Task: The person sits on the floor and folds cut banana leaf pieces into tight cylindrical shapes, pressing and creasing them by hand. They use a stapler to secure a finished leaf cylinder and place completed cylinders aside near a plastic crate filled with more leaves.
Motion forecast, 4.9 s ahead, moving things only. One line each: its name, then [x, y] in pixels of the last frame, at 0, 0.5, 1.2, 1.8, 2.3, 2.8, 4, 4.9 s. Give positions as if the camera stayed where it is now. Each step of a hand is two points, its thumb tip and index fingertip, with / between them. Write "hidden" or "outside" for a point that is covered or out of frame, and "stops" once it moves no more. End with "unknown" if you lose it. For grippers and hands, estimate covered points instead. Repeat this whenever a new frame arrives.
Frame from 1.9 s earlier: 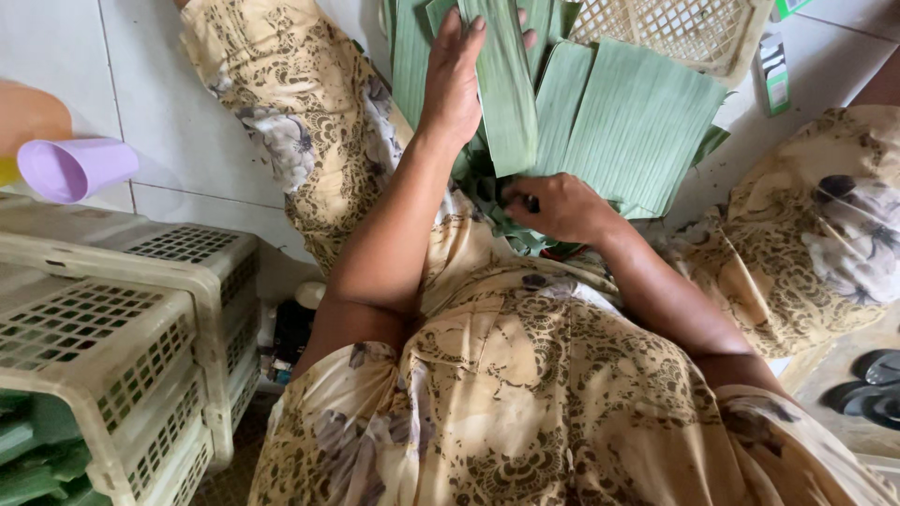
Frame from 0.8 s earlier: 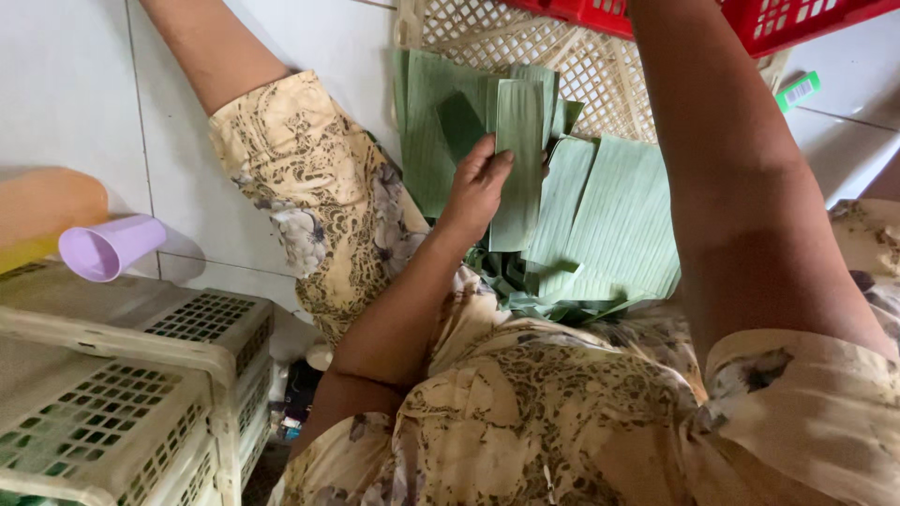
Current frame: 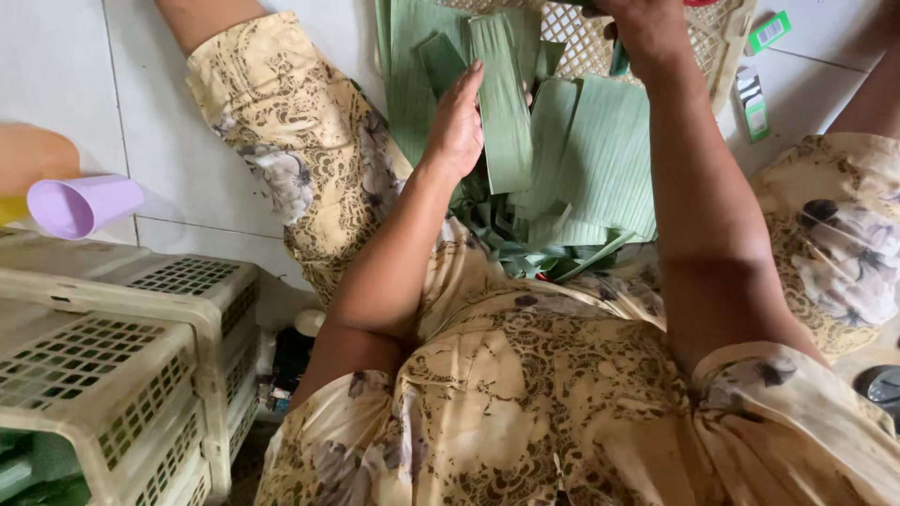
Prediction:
teal and black stapler: [617, 51] [584, 127] [587, 98] [564, 166] [571, 153] [597, 191] [586, 172] [543, 195]
narrow banana leaf strip: [501, 104] [514, 125] [524, 84] [529, 117] [525, 124] [569, 158] [560, 141] hidden
small rolled leaf packet: [579, 4] [519, 98] hidden hidden hidden hidden hidden hidden
banana leaf wrapper sheet: [548, 145] [548, 145] [548, 145] [548, 145] [548, 145] [542, 135] [576, 203] [517, 172]
left hand: [481, 61]/[511, 63] [503, 78]/[506, 76] [522, 93]/[537, 90] [511, 107]/[530, 93] [531, 129]/[534, 111] [548, 145]/[528, 147] [512, 133]/[540, 130] [507, 169]/[504, 144]
right hand: outside [553, 118]/[554, 95] [553, 85]/[573, 79] [530, 159]/[542, 125] [529, 148]/[552, 118] [565, 172]/[572, 158] [563, 148]/[578, 139] [525, 187]/[526, 150]

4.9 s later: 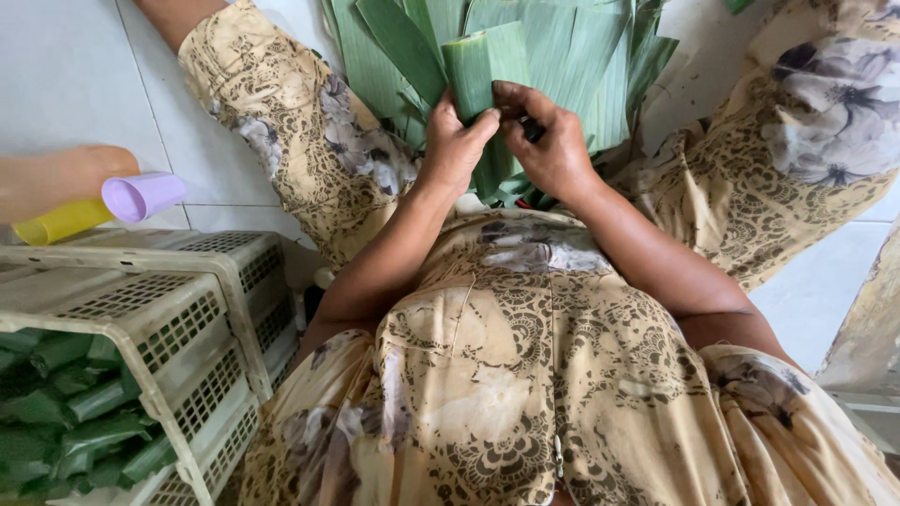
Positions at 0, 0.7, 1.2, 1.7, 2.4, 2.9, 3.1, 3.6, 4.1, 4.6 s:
teal and black stapler: [530, 129] [565, 143] [556, 163] [563, 149] [568, 151] [572, 163] [559, 196] [545, 171] [531, 172] [592, 117]
banana leaf wrapper sheet: [475, 101] [505, 142] [510, 163] [507, 178] [513, 183] [507, 172] [496, 174] [470, 197] [469, 196] [482, 128]
left hand: [496, 112]/[490, 88] [514, 133]/[506, 108] [510, 111]/[513, 115] [511, 129]/[517, 119] [516, 138]/[512, 134] [506, 119]/[528, 132] [502, 118]/[526, 129] [516, 143]/[511, 148] [512, 142]/[507, 151] [424, 78]/[499, 67]
right hand: [510, 124]/[504, 86] [531, 136]/[535, 115] [526, 110]/[531, 110] [533, 138]/[532, 129] [537, 142]/[541, 134] [547, 124]/[551, 128] [552, 150]/[542, 146] [521, 193]/[540, 142] [517, 179]/[532, 144] [557, 121]/[564, 80]

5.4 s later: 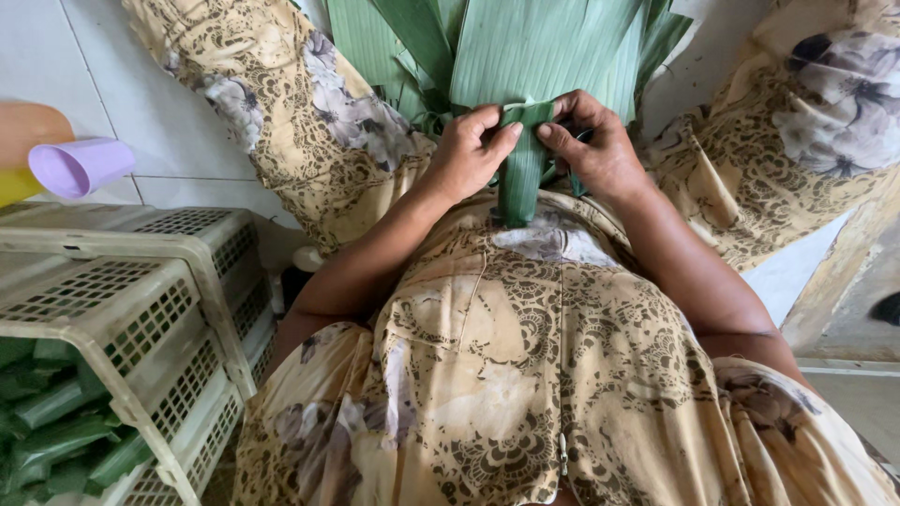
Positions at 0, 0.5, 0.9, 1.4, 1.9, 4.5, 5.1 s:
teal and black stapler: [577, 162] [544, 170] [557, 169] [571, 134] [529, 143] [571, 68] [488, 23]
banana leaf wrapper sheet: [520, 163] [512, 193] [515, 187] [514, 169] [494, 171] hidden hidden
dark green banana leaf strip: [418, 31] [418, 31] [418, 31] [418, 31] [418, 31] outside [416, 1]
left hand: [519, 129]/[519, 123] [502, 155]/[507, 146] [519, 173]/[505, 145] [517, 124]/[520, 130] [505, 118]/[505, 128] outside outside
right hand: [542, 130]/[548, 122] [520, 165]/[523, 147] [527, 163]/[528, 153] [541, 119]/[546, 121] [521, 156]/[531, 124] [543, 58]/[552, 61] [453, 22]/[464, 11]

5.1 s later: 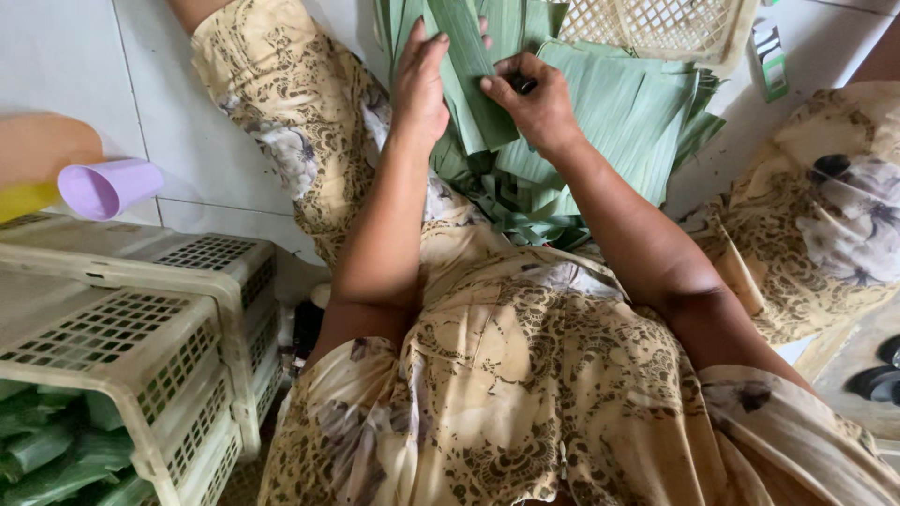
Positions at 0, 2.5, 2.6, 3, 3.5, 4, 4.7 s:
teal and black stapler: [520, 84] hidden hidden hidden [587, 123] stops
dark green banana leaf strip: [472, 70] [488, 85] [491, 81] [516, 113] [541, 69] [535, 74] [545, 96]
small rolled leaf packet: hidden hidden hidden [512, 82] [540, 97] hidden hidden
left hand: [446, 31]/[458, 2] [479, 73]/[489, 59] [475, 64]/[488, 53] [501, 59]/[511, 47] [532, 80]/[536, 71] [527, 86]/[540, 72] [531, 91]/[543, 78]

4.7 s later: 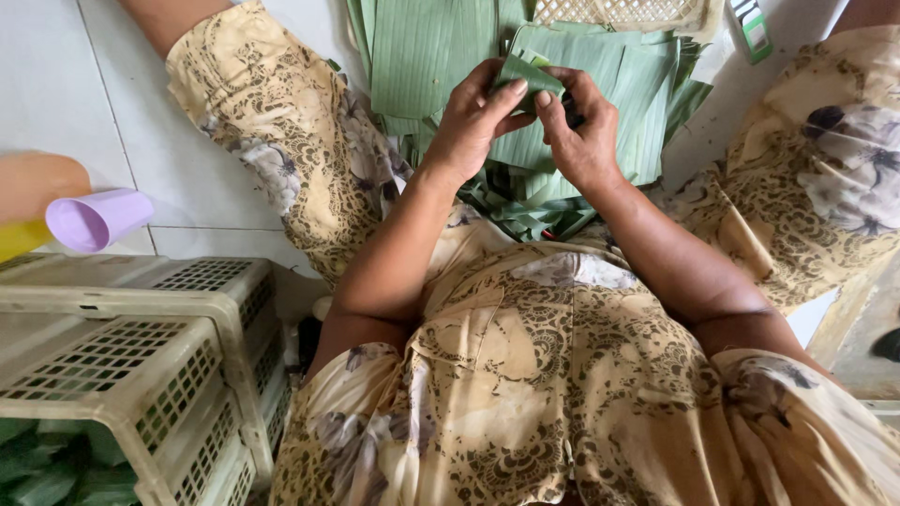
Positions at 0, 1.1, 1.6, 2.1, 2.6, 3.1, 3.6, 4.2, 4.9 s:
teal and black stapler: [571, 112] [589, 146] [576, 141] [579, 140] [578, 140] [581, 140] [580, 141] [581, 136] [562, 151]
dark green banana leaf strip: [527, 84] [554, 103] [551, 86] [560, 85] [558, 87] [559, 87] [557, 87] [551, 93] hidden
pale rectangular banana leaf piece: hidden [586, 97] [581, 107] [605, 107] [531, 116] [530, 103] stops
banana leaf wrapper sheet: hidden hidden hidden [543, 125] [543, 125] [543, 125] [545, 123] [541, 129] [531, 153]
left hand: [513, 81]/[524, 67] [495, 73]/[485, 82] [504, 81]/[496, 85] [456, 74]/[449, 83] [441, 73]/[431, 51] [484, 114]/[478, 123] [492, 108]/[494, 111] [513, 86]/[497, 82] [527, 160]/[527, 140]
right hand: [539, 96]/[547, 75] [563, 105]/[559, 97] [565, 92]/[561, 86] [571, 89]/[572, 81] [566, 89]/[568, 81] [568, 90]/[569, 83] [568, 90]/[570, 82] [559, 96]/[564, 82] [534, 150]/[528, 143]

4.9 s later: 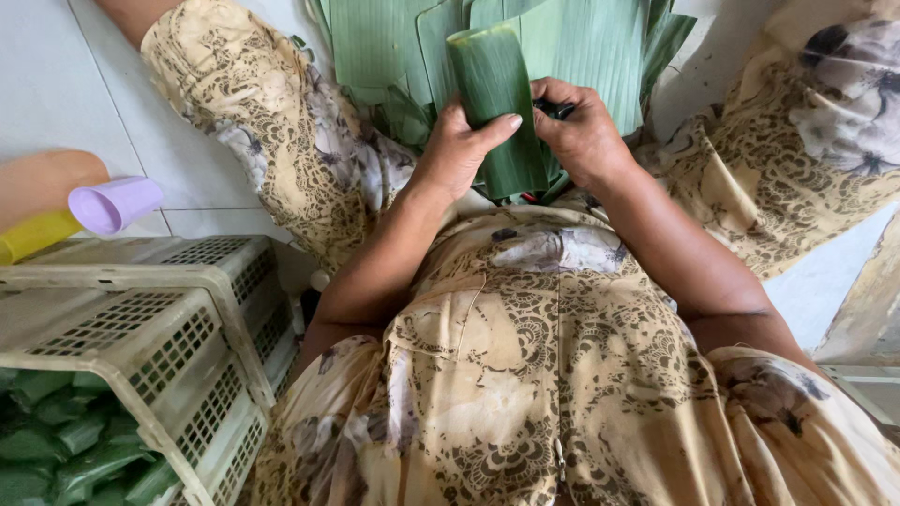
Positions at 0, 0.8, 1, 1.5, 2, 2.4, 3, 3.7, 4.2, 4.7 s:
teal and black stapler: [553, 110] [542, 141] [560, 142] [572, 150] [567, 158] [568, 155] [577, 154] [556, 198] [540, 183] [529, 178]
banana leaf wrapper sheet: [499, 112] [506, 119] [520, 125] [519, 169] [516, 193] [519, 196] [524, 196] [498, 184] [483, 219] [480, 215]
left hand: [515, 122]/[515, 100] [519, 133]/[511, 89] [516, 134]/[516, 100] [531, 157]/[520, 116] [502, 139]/[507, 131] [506, 132]/[514, 125] [524, 148]/[516, 147] [498, 119]/[522, 127] [514, 157]/[511, 157] [508, 154]/[507, 164]
right hand: [523, 110]/[516, 103] [505, 151]/[526, 100] [525, 147]/[540, 104] [527, 122]/[534, 111] [535, 125]/[540, 127] [532, 153]/[540, 139] [543, 147]/[548, 136] [549, 150]/[538, 144] [520, 212]/[536, 156] [515, 191]/[534, 162]

